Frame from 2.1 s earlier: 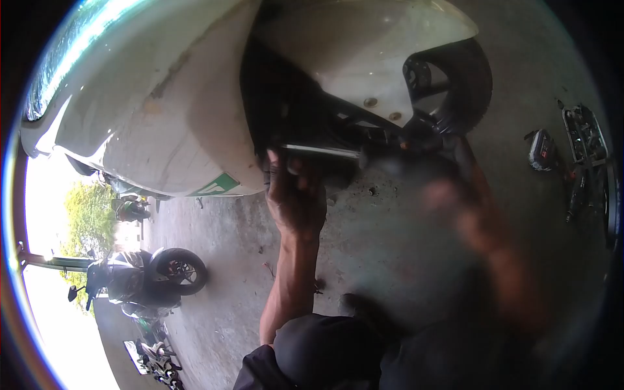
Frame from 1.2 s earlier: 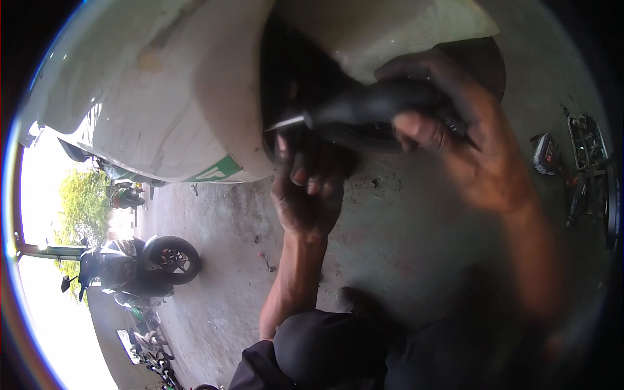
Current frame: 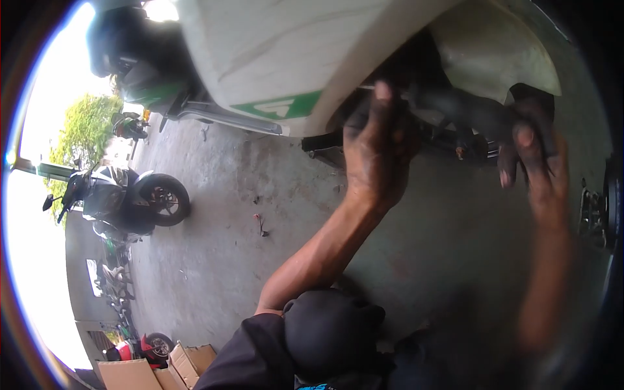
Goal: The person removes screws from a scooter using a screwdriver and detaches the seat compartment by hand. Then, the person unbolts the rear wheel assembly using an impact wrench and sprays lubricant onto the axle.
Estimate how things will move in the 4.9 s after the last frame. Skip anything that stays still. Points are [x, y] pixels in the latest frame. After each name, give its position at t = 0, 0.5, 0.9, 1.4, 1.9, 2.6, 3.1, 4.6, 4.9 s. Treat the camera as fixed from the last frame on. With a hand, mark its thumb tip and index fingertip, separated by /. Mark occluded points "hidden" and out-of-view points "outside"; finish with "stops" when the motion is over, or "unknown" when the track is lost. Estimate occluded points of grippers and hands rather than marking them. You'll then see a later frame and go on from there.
black-handled screwdriver: [444, 103] [444, 106] [443, 106] [448, 98] [448, 96] [454, 92] [453, 85] [287, 202] [286, 205]
left hand: [375, 84]/[399, 102] [381, 84]/[402, 109] [377, 84]/[392, 118] [362, 82]/[384, 114] [367, 78]/[391, 115] [389, 147]/[385, 140] [375, 156]/[379, 143] [262, 161]/[272, 162] [273, 152]/[282, 151]
right hand: [526, 119]/[502, 121] [525, 131]/[520, 112] [529, 128]/[517, 105] [507, 139]/[513, 96] [516, 148]/[522, 106] [526, 135]/[525, 110] [525, 114]/[520, 85] [282, 210]/[290, 215] [281, 204]/[286, 210]

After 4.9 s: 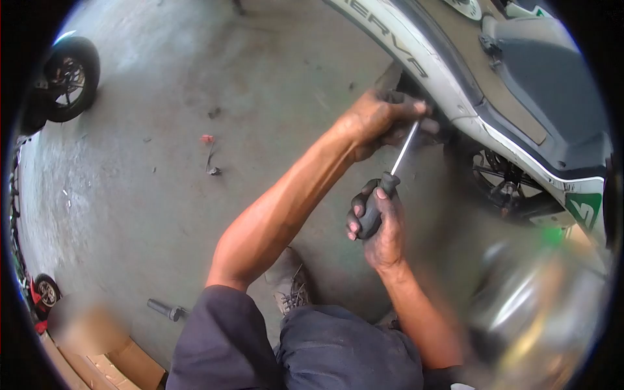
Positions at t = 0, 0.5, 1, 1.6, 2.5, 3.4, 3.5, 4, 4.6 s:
black-handled screwdriver: [384, 191] [395, 187] [399, 184] [384, 176] [389, 163] [381, 153] stops
left hand: [424, 106]/[425, 112] [459, 112]/[456, 120] [368, 95]/[378, 127] [333, 183]/[353, 218] [326, 181]/[347, 198] [351, 183]/[337, 171] [327, 164]/[339, 183] [334, 157]/[355, 182] [343, 131]/[379, 156]
right hand: [383, 189]/[369, 193] [399, 183]/[378, 184] [417, 170]/[386, 175] [398, 165]/[384, 165] [386, 186]/[374, 166] [360, 170]/[354, 158] [365, 168]/[355, 158] [368, 159]/[359, 155] [387, 148]/[365, 146]

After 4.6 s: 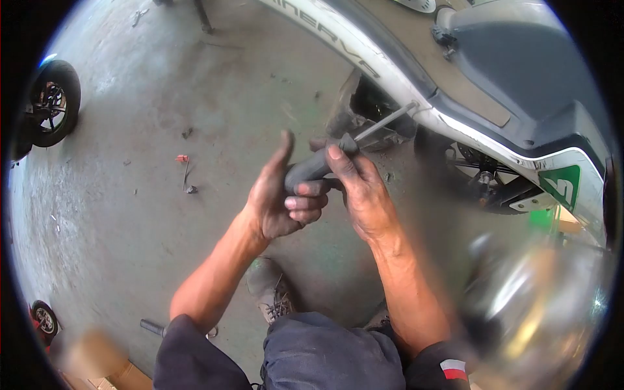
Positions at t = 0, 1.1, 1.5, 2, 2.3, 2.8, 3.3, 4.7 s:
black-handled screwdriver: [334, 154] [344, 152] [344, 154] [347, 156] [338, 159] [339, 158] [334, 155] [356, 157]
left hand: [296, 141]/[333, 161] [307, 140]/[306, 126] [316, 144]/[312, 120] [320, 154]/[320, 129] [301, 138]/[317, 138] [310, 139]/[340, 155] [303, 136]/[328, 146] [329, 158]/[336, 148]
right hand: [338, 151]/[321, 152] [346, 143]/[329, 140] [354, 138]/[338, 141] [354, 140]/[335, 137] [354, 138]/[337, 132] [355, 140]/[338, 132] [359, 139]/[338, 130] [361, 150]/[343, 137]

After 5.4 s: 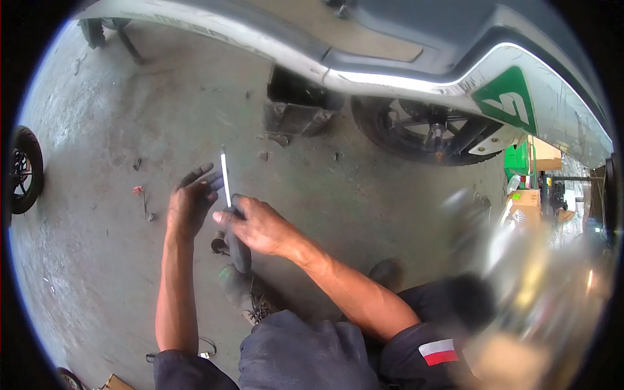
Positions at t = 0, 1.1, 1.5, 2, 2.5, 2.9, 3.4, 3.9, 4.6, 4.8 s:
black-handled screwdriver: [233, 220] [232, 225] [232, 220] [236, 216] [261, 181] [292, 159] [290, 151] [286, 151] [284, 148] [277, 148]
small metal screw: [222, 149] [195, 159] [203, 155] [207, 150] hidden hidden hidden hidden hidden hidden
left hand: [209, 184]/[214, 167] [187, 144]/[197, 149] [192, 140]/[207, 150] [195, 132]/[205, 142] [301, 93]/[293, 99] [313, 89]/[310, 94] [269, 97]/[271, 111] [265, 169]/[282, 185] [266, 168]/[278, 174] [254, 160]/[276, 183]
right hand: [217, 214]/[232, 220] [216, 224]/[234, 228] [210, 218]/[233, 222] [213, 213]/[239, 221] [248, 169]/[249, 179] [280, 146]/[282, 146] [281, 140]/[286, 142] [269, 146]/[289, 141] [265, 157]/[285, 146] [269, 155]/[274, 146]

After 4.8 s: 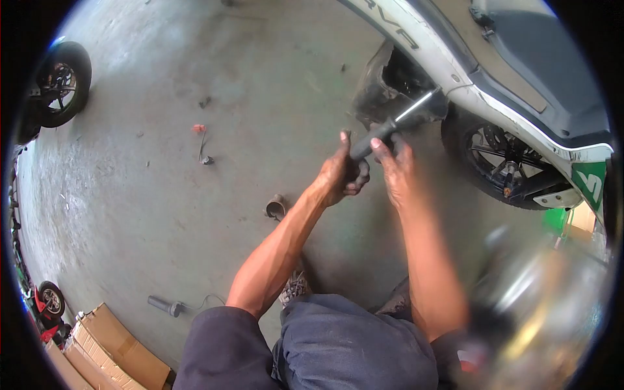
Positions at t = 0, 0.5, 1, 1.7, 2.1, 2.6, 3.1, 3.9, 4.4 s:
black-handled screwdriver: [380, 134] [383, 131] [387, 135] [385, 134] [388, 135] [385, 131] [385, 132] [391, 143] [341, 168]
left hand: [351, 136]/[366, 168] [358, 141]/[368, 162] [362, 144]/[371, 155] [351, 133]/[368, 161] [367, 153]/[370, 155] [364, 147]/[361, 145] [354, 136]/[369, 153] [344, 66]/[336, 59] [337, 75]/[337, 66]
right hand: [376, 138]/[377, 130] [374, 133]/[378, 132] [370, 136]/[381, 137] [379, 137]/[379, 134] [373, 137]/[379, 133] [374, 134]/[377, 132] [383, 133]/[384, 124] [390, 117]/[373, 123] [341, 173]/[351, 171]

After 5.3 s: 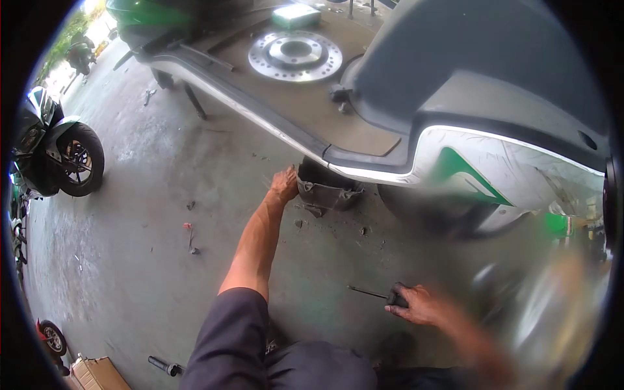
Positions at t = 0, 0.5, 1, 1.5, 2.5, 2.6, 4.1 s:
black-handled screwdriver: [395, 299] [392, 294] [313, 271] [314, 50] [328, 80] stops
left hand: [299, 181]/[299, 174] [294, 189]/[291, 191] [310, 248]/[329, 260] [329, 14]/[339, 33] unknown
right hand: [389, 309]/[399, 297] [389, 304]/[398, 291] [354, 308]/[349, 280] [424, 302]/[419, 276] [572, 293]/[571, 274] unknown

